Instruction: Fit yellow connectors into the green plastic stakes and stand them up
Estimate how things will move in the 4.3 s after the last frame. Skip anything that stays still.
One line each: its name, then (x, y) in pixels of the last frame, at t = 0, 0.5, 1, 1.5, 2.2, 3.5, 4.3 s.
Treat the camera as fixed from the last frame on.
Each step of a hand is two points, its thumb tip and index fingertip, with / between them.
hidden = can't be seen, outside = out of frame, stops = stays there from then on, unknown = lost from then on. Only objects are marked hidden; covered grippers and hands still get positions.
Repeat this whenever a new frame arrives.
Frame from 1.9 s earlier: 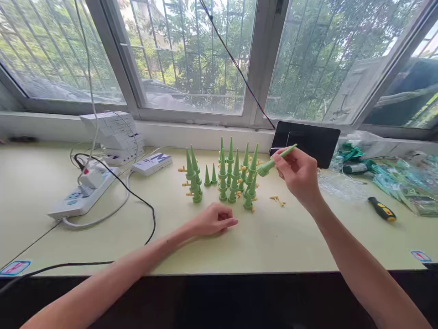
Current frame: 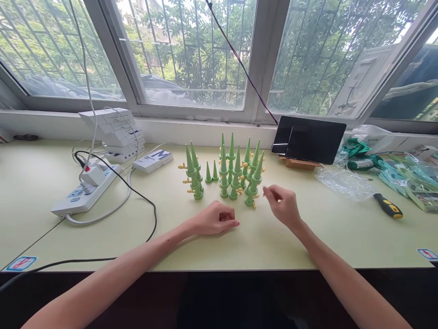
green plastic stake: (208, 174) (208, 174) hidden hidden hidden (220, 208) (226, 213)
green plastic stake: (215, 172) (215, 172) (215, 172) (215, 173) (216, 174) (222, 197) (226, 205)
left hand: (239, 224)/(230, 228) (219, 183)/(224, 182) (204, 173)/(214, 167) (205, 175)/(213, 172) (207, 171)/(213, 172) (213, 195)/(213, 202) (230, 198)/(226, 194)
right hand: (264, 188)/(268, 200) (244, 215)/(255, 224) stops

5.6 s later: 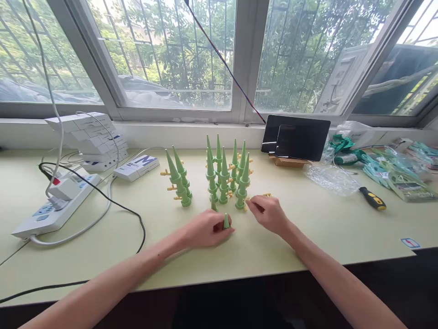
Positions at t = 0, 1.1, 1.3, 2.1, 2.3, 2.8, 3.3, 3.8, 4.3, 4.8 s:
green plastic stake: (227, 222) (222, 220) (222, 219) (222, 221) (221, 216) (221, 215) (225, 213) stops
small yellow connector: hidden hidden hidden (269, 193) (253, 208) (236, 221) (238, 217) (236, 216) stops
left hand: (230, 230)/(228, 232) (227, 230)/(221, 230) (227, 228)/(220, 231) (224, 219)/(222, 225) (223, 212)/(220, 222) (227, 216)/(220, 224) (230, 215)/(229, 218) (232, 219)/(235, 219) stops
right hand: (250, 200)/(260, 213) (272, 200)/(273, 202) (273, 199)/(274, 203) (270, 193)/(269, 201) (253, 201)/(255, 210) (236, 214)/(239, 225) (239, 210)/(239, 220) stops

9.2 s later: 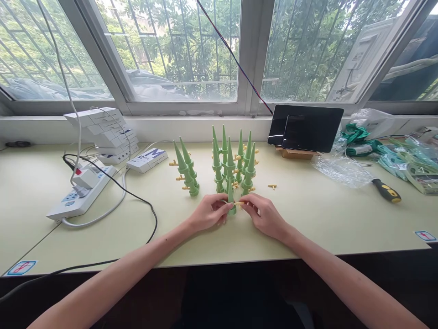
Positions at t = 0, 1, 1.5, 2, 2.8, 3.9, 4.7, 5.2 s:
left hand: (234, 205)/(232, 210) (237, 211)/(235, 216) (237, 212)/(234, 217) (235, 205)/(236, 208) (236, 210)/(234, 215) (236, 207)/(233, 213) (236, 210)/(237, 214) (238, 213)/(235, 220)
right hand: (244, 206)/(240, 207) (243, 210)/(245, 218) (242, 210)/(252, 221) (244, 207)/(240, 204) (244, 209)/(240, 213) (244, 206)/(243, 213) (243, 210)/(243, 217) (243, 209)/(251, 221)

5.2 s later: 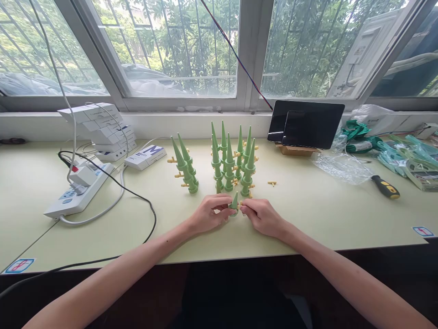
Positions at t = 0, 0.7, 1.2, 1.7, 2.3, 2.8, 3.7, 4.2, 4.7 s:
left hand: (237, 210)/(234, 216) (235, 205)/(234, 210) (237, 207)/(236, 211) (237, 209)/(239, 211) (235, 203)/(235, 208) (236, 206)/(238, 209) (238, 209)/(235, 213) (237, 208)/(234, 213) (237, 211)/(229, 216)
right hand: (242, 206)/(250, 218) (242, 205)/(239, 202) (242, 207)/(240, 212) (241, 201)/(247, 216) (243, 206)/(239, 206) (243, 208)/(243, 213) (243, 208)/(247, 218) (242, 209)/(245, 217) (241, 208)/(242, 214)

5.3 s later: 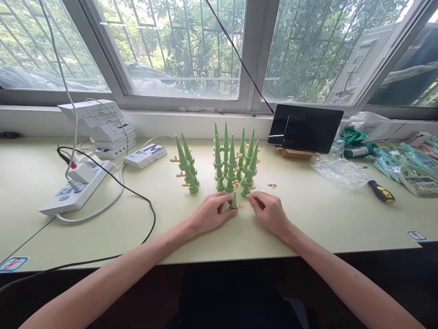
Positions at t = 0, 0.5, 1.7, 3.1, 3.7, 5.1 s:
left hand: (235, 211)/(231, 210) (236, 211)/(233, 205) (228, 202)/(225, 207) (234, 213)/(233, 218) (232, 210)/(230, 216) (235, 208)/(231, 206)
right hand: (250, 197)/(249, 204) (253, 197)/(253, 196) (250, 206)/(252, 208) (242, 215)/(236, 214) (243, 211)/(238, 212) (247, 201)/(243, 199)

